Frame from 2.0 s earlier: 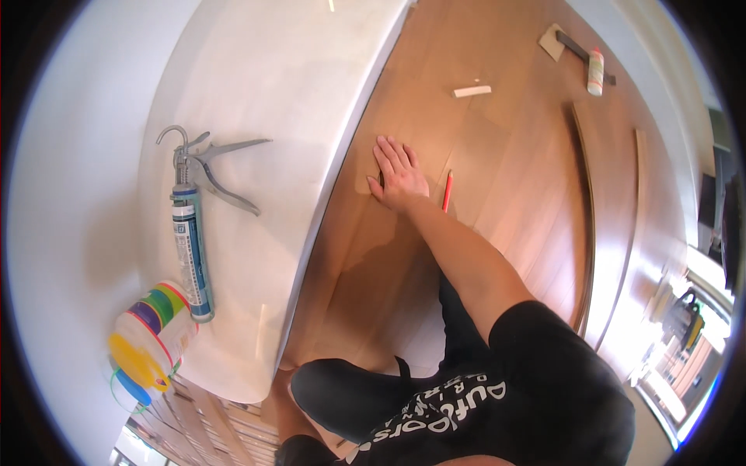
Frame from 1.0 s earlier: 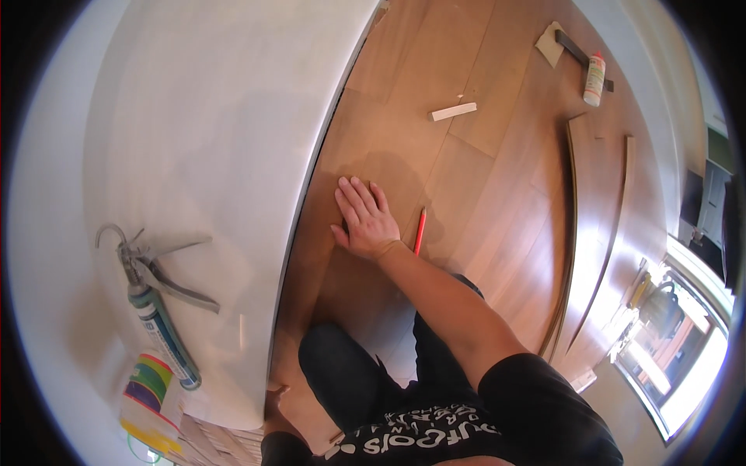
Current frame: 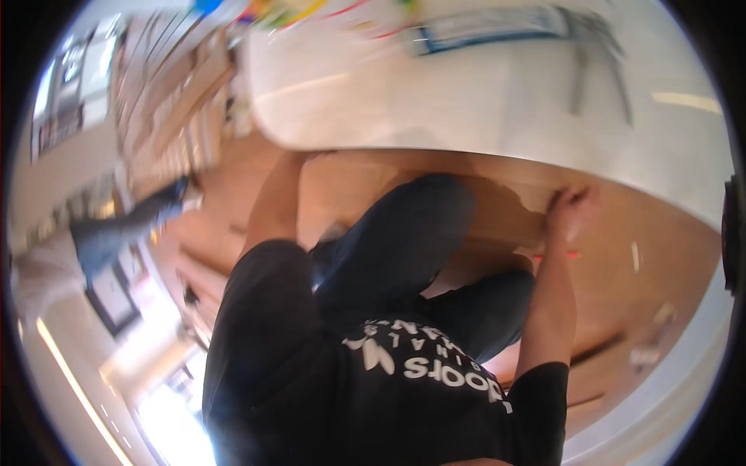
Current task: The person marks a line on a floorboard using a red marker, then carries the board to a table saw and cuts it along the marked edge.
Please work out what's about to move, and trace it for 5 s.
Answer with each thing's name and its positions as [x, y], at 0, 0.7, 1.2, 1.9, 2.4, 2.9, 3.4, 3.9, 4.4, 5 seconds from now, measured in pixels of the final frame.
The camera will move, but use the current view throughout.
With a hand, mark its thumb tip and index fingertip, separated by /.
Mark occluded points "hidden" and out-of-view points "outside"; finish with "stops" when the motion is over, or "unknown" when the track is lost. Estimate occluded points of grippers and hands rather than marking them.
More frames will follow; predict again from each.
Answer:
long wooden floorboard with curved cutout: [367, 167] [367, 167] [367, 167] [367, 167] [367, 167] [367, 167] [390, 158] [356, 194] [320, 231] [440, 355]
left hand: [338, 144]/[318, 114] [327, 223]/[321, 199] unknown
right hand: [572, 188]/[595, 187] [572, 183]/[596, 180] [529, 296]/[540, 282] [543, 282]/[552, 268] [552, 290]/[557, 285] [541, 273]/[558, 270] [506, 204]/[515, 206] [522, 195]/[512, 190] [527, 228]/[508, 217] [617, 217]/[607, 209]

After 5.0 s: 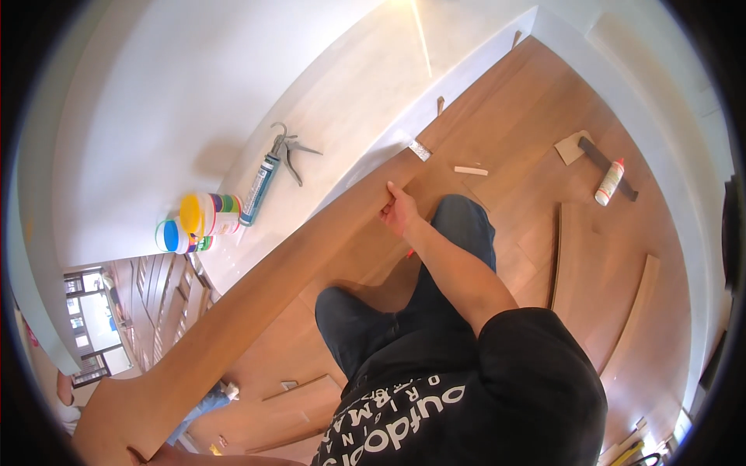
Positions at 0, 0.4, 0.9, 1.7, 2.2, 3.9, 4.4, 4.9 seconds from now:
long wooden floorboard with curved cutout: [262, 294] [281, 242] [300, 208] [300, 242] [326, 212] [363, 225] [281, 274] [334, 354]
left hand: [123, 449]/[113, 435] [91, 416]/[79, 397] unknown
right hand: [388, 182]/[379, 187] [395, 171]/[387, 174] [399, 167]/[389, 170] [408, 161]/[398, 163] [408, 161]/[397, 162] [416, 164]/[402, 167] [413, 159]/[398, 160] [404, 198]/[385, 203]

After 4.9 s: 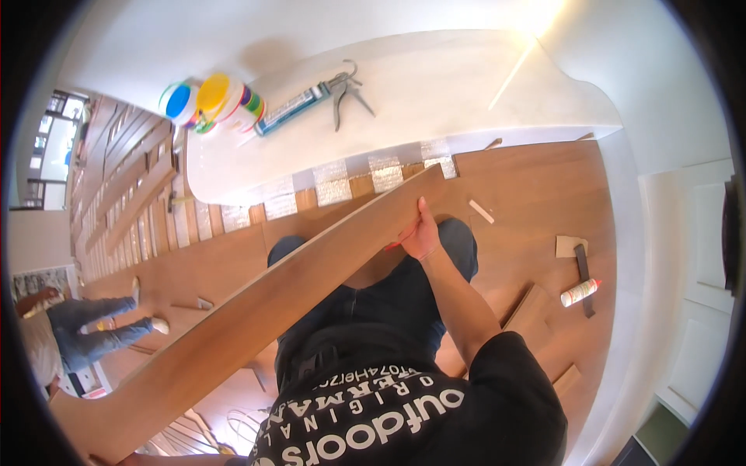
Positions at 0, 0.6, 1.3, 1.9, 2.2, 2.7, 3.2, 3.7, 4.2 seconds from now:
long wooden floorboard with curved cutout: [274, 301] [252, 346] [220, 440] outside outside outside outside outside outside
right hand: [422, 200]/[403, 193] [374, 200]/[363, 195] [277, 106]/[301, 116] [93, 251]/[118, 240] [87, 352]/[103, 339] [133, 450]/[135, 434] outside outside outside

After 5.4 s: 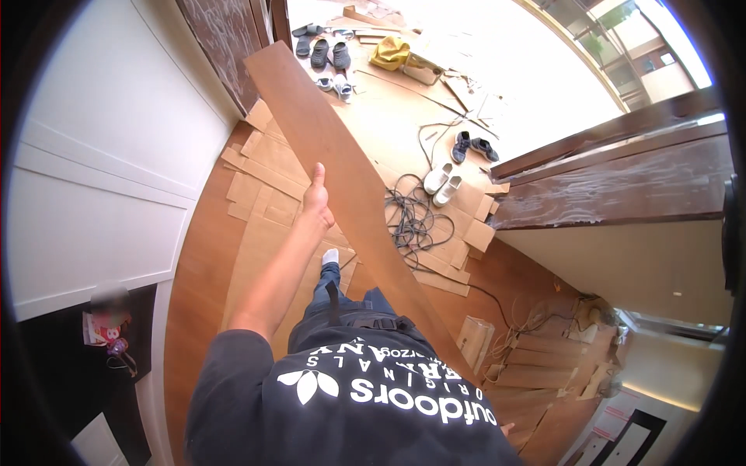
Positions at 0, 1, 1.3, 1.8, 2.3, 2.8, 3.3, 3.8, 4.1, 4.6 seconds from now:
long wooden floorboard with curved cutout: [367, 239] [417, 71] [426, 53] [416, 46] [416, 45] [417, 45] [419, 37] stops
left hand: [319, 167]/[344, 166] [407, 48]/[409, 59] [422, 42]/[425, 49] [411, 63]/[401, 68] [412, 57]/[402, 57] [415, 52]/[406, 50] [416, 46]/[409, 42] [419, 43]/[412, 40] [423, 42]/[415, 39] [426, 39]/[417, 35]
right hand: [511, 387]/[498, 394] [492, 195]/[494, 208] [436, 104]/[439, 111] [411, 66]/[412, 73] [405, 83]/[406, 87] [397, 79]/[397, 85] [408, 56]/[414, 61] [433, 43]/[436, 45] [452, 36]/[455, 37] [448, 41]/[450, 44]

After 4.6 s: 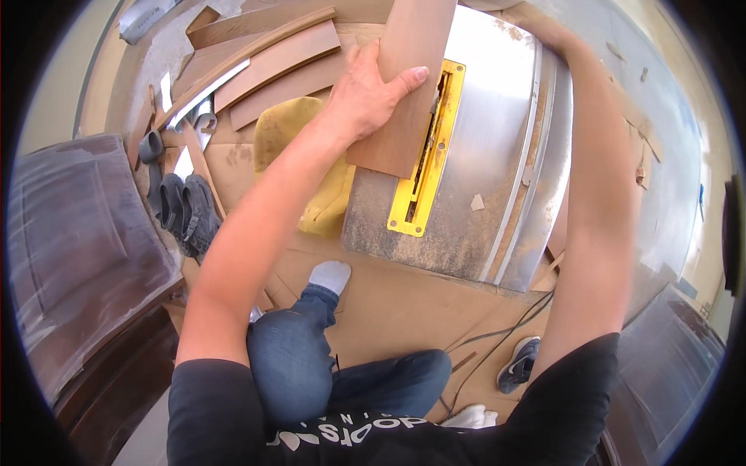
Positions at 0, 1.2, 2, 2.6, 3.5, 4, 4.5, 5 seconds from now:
long wooden floorboard with curved cutout: [413, 52] [414, 48] [414, 60] [411, 79] [403, 101] [399, 117] [394, 130] [397, 139]
left hand: [423, 76]/[374, 49] [428, 70]/[383, 47] [427, 86]/[382, 57] [424, 100]/[379, 68] [413, 139]/[368, 103] [406, 168]/[366, 130] [398, 193]/[359, 149] [396, 177]/[364, 137]
right hand: [519, 19]/[524, 25] [544, 197]/[561, 186] stops

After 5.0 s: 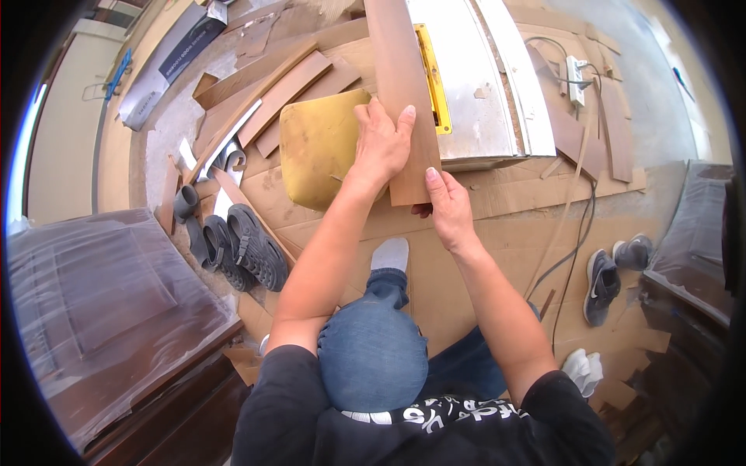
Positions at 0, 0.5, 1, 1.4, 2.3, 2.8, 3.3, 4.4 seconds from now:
long wooden floorboard with curved cutout: [402, 76] [403, 81] [404, 92] [406, 93] [408, 111] [406, 105] [404, 93] [407, 112]
left hand: [413, 106]/[379, 96] [401, 63]/[376, 60] [403, 77]/[376, 72] [401, 74]/[375, 68] [406, 82]/[377, 77] [393, 47]/[373, 48] [392, 33]/[371, 36] [398, 56]/[374, 55]
right hand: [431, 168]/[418, 184] [435, 180]/[420, 194] [436, 200]/[424, 217] [436, 210]/[423, 222] [439, 241]/[426, 246] [436, 231]/[424, 238] [437, 210]/[423, 220] [439, 246]/[428, 250]

